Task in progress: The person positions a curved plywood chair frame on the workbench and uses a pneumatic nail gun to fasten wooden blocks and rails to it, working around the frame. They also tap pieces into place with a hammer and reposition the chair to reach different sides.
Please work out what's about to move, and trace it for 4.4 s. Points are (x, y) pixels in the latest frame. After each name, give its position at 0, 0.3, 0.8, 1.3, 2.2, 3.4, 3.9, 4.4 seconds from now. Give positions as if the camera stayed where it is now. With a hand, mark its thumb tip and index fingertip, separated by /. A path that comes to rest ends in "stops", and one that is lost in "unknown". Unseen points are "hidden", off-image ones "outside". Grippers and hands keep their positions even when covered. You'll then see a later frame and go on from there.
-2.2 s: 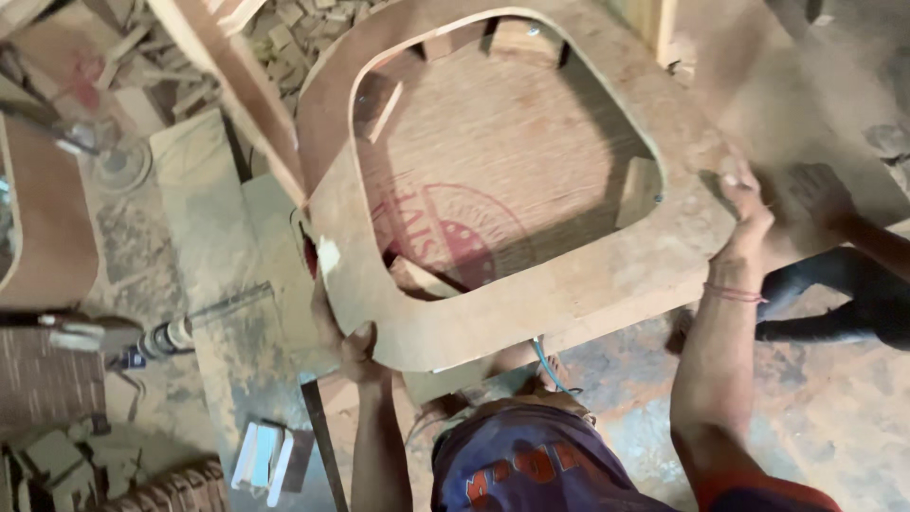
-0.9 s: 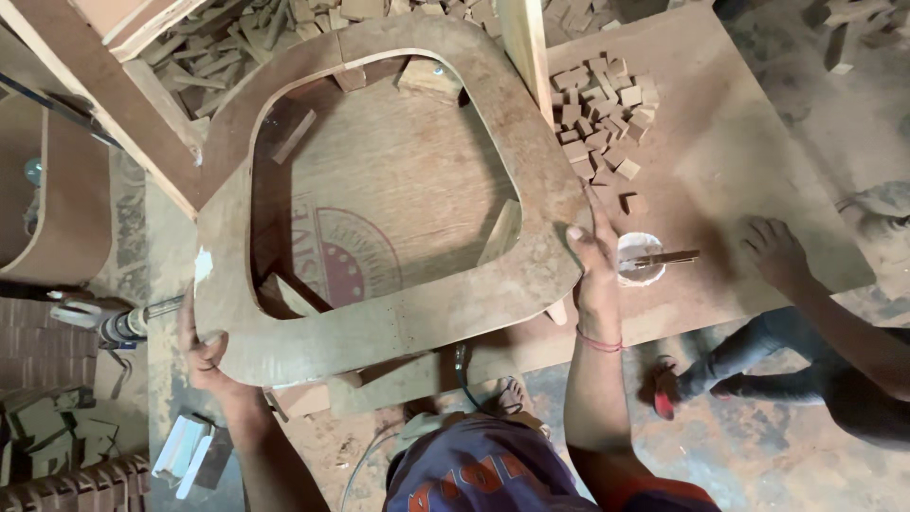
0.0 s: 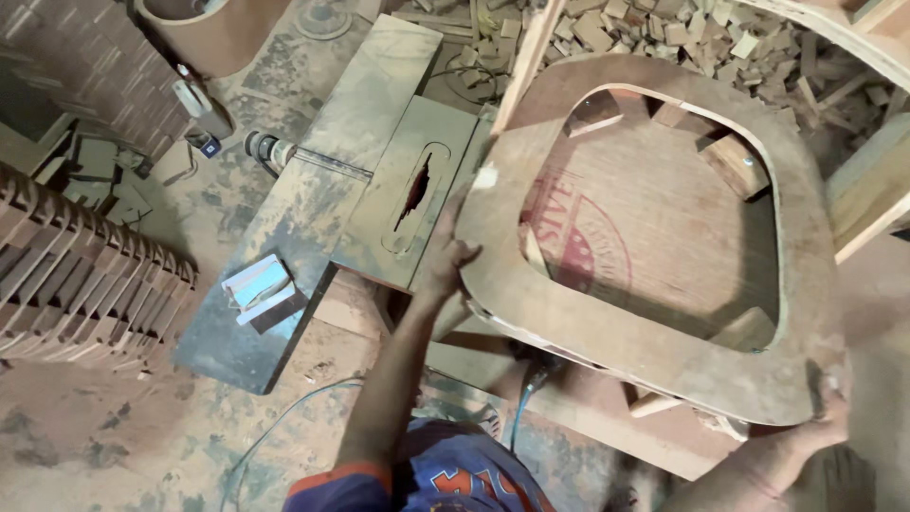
rounded plywood seat ring: (654, 235) (647, 228) (634, 217) (659, 236) (660, 240) (653, 233) (628, 228) (674, 243)
left hand: (470, 252)/(466, 183) (472, 250)/(470, 186) (468, 264)/(445, 203) (470, 276)/(452, 213) (430, 219)/(432, 210) (431, 220)/(445, 195) (408, 203)/(427, 191) (452, 219)/(450, 179)
right hand: (833, 393)/(823, 359) (836, 401)/(826, 355) (801, 415)/(798, 375) (851, 414)/(842, 375) (808, 387)/(836, 338) (859, 446)/(865, 416) outside (875, 387)/(839, 315)

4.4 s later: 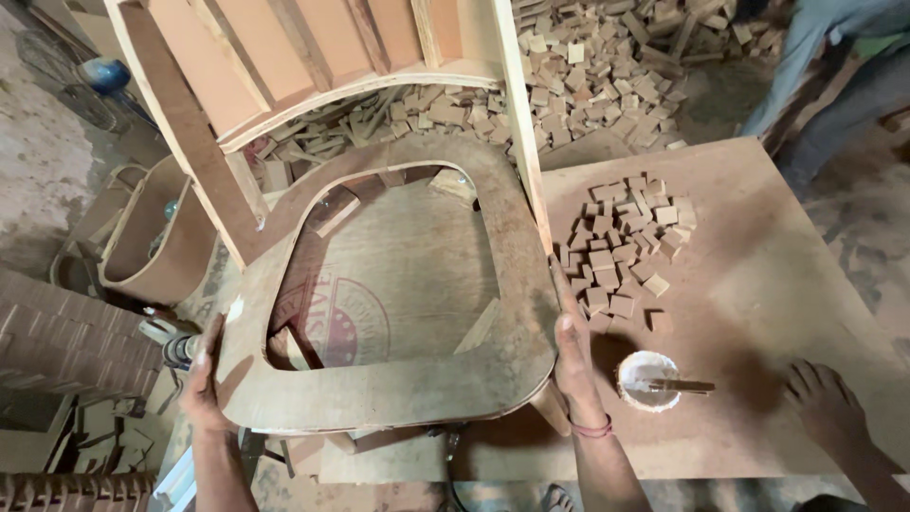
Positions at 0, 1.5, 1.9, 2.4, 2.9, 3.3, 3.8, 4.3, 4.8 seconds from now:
rounded plywood seat ring: (387, 282) (394, 279) (392, 284) (399, 272) (335, 282) (339, 287) (333, 297) (324, 298) (330, 292)
blue pneumatic nail gun: (445, 434) (445, 434) (445, 434) (445, 434) (445, 434) (445, 434) (473, 456) outside (531, 474)
left hand: (206, 355)/(224, 317) (219, 362)/(229, 319) (220, 361)/(221, 315) (206, 363)/(234, 316) (218, 378)/(213, 337) (221, 382)/(215, 341) (240, 413)/(228, 366) (409, 442)/(409, 364) (405, 400)/(417, 354)
right hand: (566, 322)/(553, 268) (574, 328)/(570, 282) (583, 325)/(567, 279) (535, 446)/(530, 431) (428, 366)/(434, 367) (435, 361)/(442, 358) (471, 450)/(475, 436) outside outside

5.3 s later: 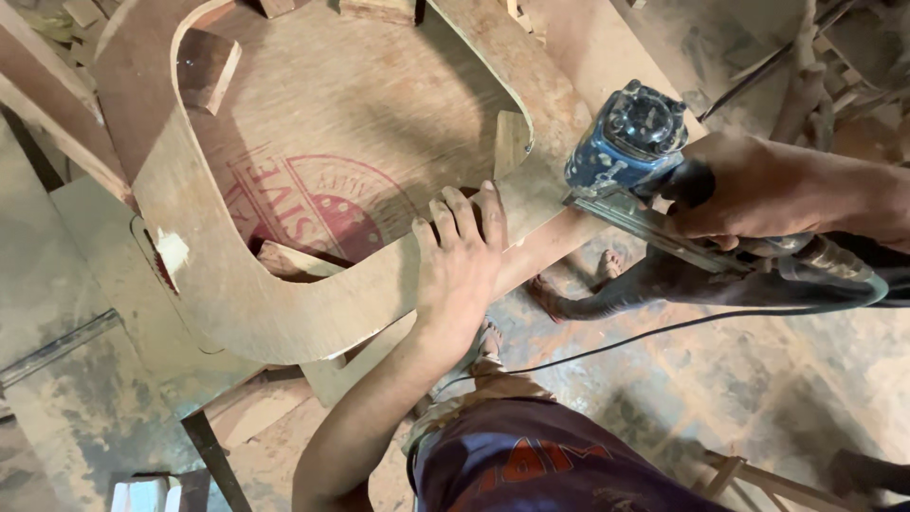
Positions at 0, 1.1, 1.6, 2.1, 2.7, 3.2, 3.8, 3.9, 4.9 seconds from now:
rounded plywood seat ring: (341, 142) (343, 135) (361, 130) (343, 128) (344, 129) (352, 98) (353, 97) (352, 94) (352, 104)
blue pneumatic nail gun: (661, 182) (653, 186) (464, 251) (425, 271) (465, 252) (377, 245) (342, 246) (325, 248) (227, 151)
left hand: (478, 234)/(479, 179) (468, 304)/(443, 214) (272, 303)/(186, 280) (270, 303)/(217, 296) (268, 308)/(194, 298) (207, 245)/(229, 211) (213, 239)/(228, 213) (211, 240)/(229, 213) (235, 263)/(242, 242)
right hand: (675, 233)/(701, 225) (661, 237)/(678, 228) (507, 303)/(500, 277) (465, 324)/(465, 292) (514, 299)/(518, 277) (441, 291)/(440, 261) (395, 289)/(406, 255) (379, 296)/(391, 264) (284, 182)/(281, 160)

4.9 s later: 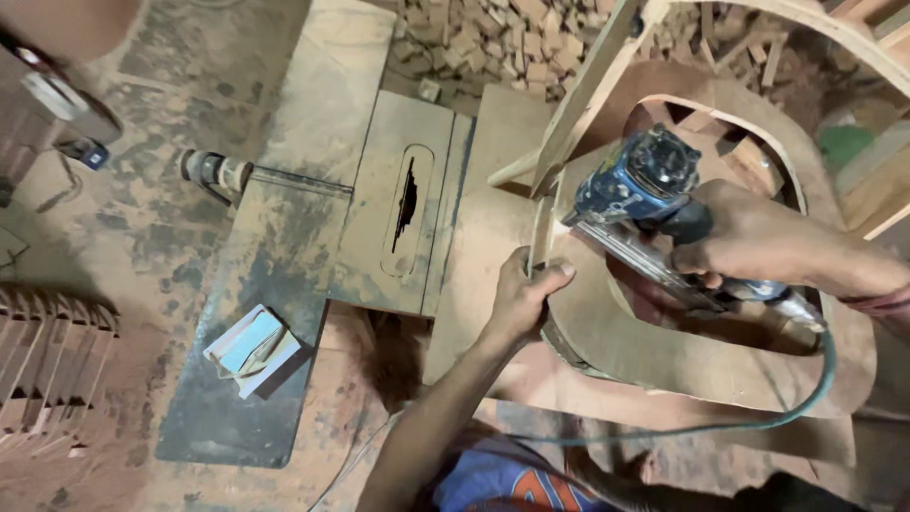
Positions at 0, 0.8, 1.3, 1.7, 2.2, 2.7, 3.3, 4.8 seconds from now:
blue pneumatic nail gun: (657, 213) (661, 269) (657, 249) (853, 172) outside (868, 149) (885, 158) (827, 115)
left hand: (566, 270)/(560, 255) (565, 322)/(554, 301) (562, 322)/(537, 283) (647, 229)/(667, 197) (746, 77)/(710, 67) (733, 76)/(687, 77) (723, 73)/(684, 74) (705, 64)/(694, 70)
right hand: (680, 261)/(676, 243) (655, 312)/(658, 302) (673, 301)/(680, 293) (841, 213)/(839, 203) outside (895, 104)/(857, 136) outside/(868, 152) (855, 60)/(817, 94)

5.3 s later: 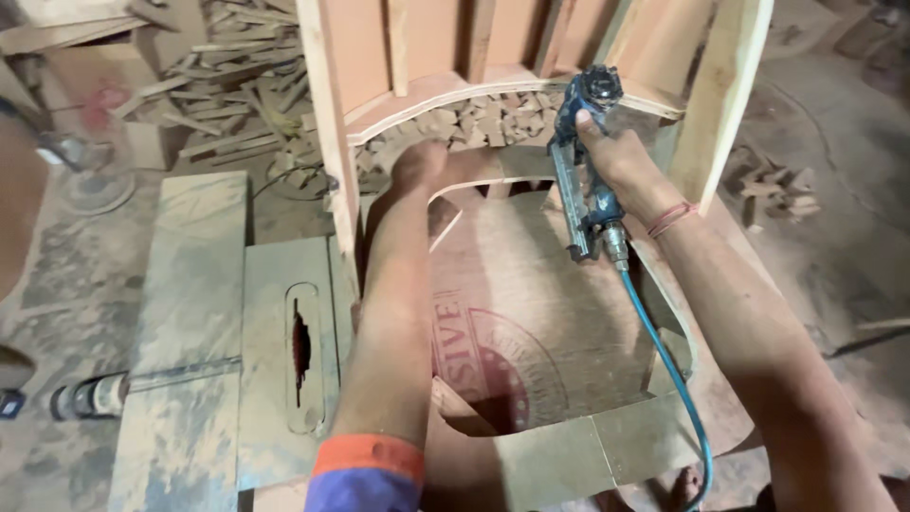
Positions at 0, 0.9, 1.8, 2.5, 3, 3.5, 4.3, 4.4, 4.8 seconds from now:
blue pneumatic nail gun: (587, 159) (498, 161) (511, 151) (465, 171) (458, 179) (455, 185) (544, 177) (554, 177) (561, 170)
left hand: (446, 135)/(440, 148) (405, 143)/(388, 145) (489, 256)/(469, 202) (488, 378)/(466, 321) (493, 380)/(466, 328) (492, 381)/(466, 326) (471, 368)/(447, 307) (463, 357)/(428, 300) (392, 344)/(357, 312)
right hand: (576, 111)/(570, 133) (475, 120)/(483, 147) (493, 108)/(504, 91) (439, 133)/(454, 173) (429, 145)/(453, 187) (430, 146)/(451, 184) (504, 144)/(503, 147) (523, 144)/(524, 151) (543, 166)/(551, 170)

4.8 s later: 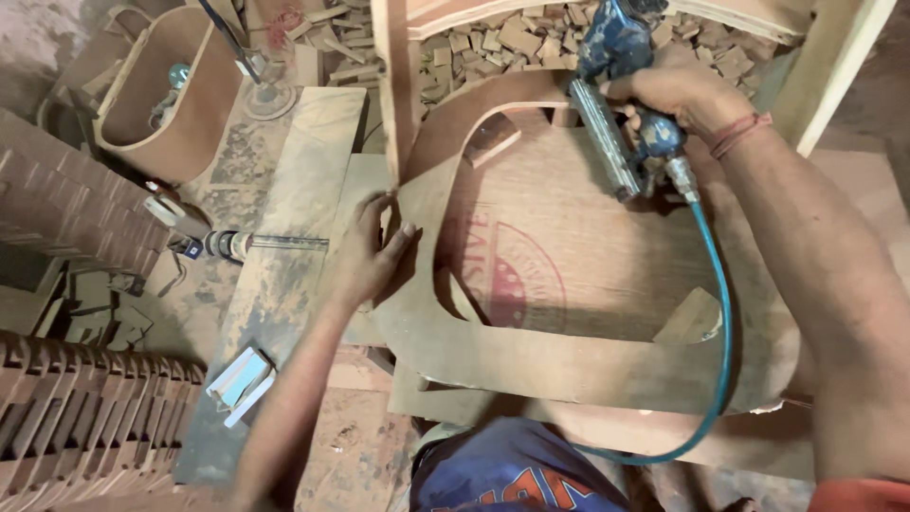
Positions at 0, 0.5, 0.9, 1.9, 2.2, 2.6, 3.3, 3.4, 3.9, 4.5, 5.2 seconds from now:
blue pneumatic nail gun: (628, 97) (618, 110) (636, 169) (643, 165) (604, 168) (459, 128) (457, 163) (452, 161) (532, 149) (817, 108) (837, 169)
left hand: (411, 227)/(392, 197) (528, 140)/(526, 93) (545, 120)/(536, 59) (536, 138)/(514, 92) (368, 231)/(378, 199) (414, 226)/(439, 232) (411, 230)/(438, 230) (411, 230)/(437, 230) (422, 240)/(443, 240) (408, 249)/(434, 246) (409, 251)/(433, 251)
right hand: (607, 89)/(618, 97) (594, 112)/(605, 114) (613, 157)/(611, 147) (633, 156)/(640, 165) (590, 159)/(592, 156) (456, 140)/(469, 132) (459, 187)/(462, 183) (451, 194)/(455, 191) (524, 179)/(534, 170) (797, 123)/(815, 119) (823, 190)/(851, 188)

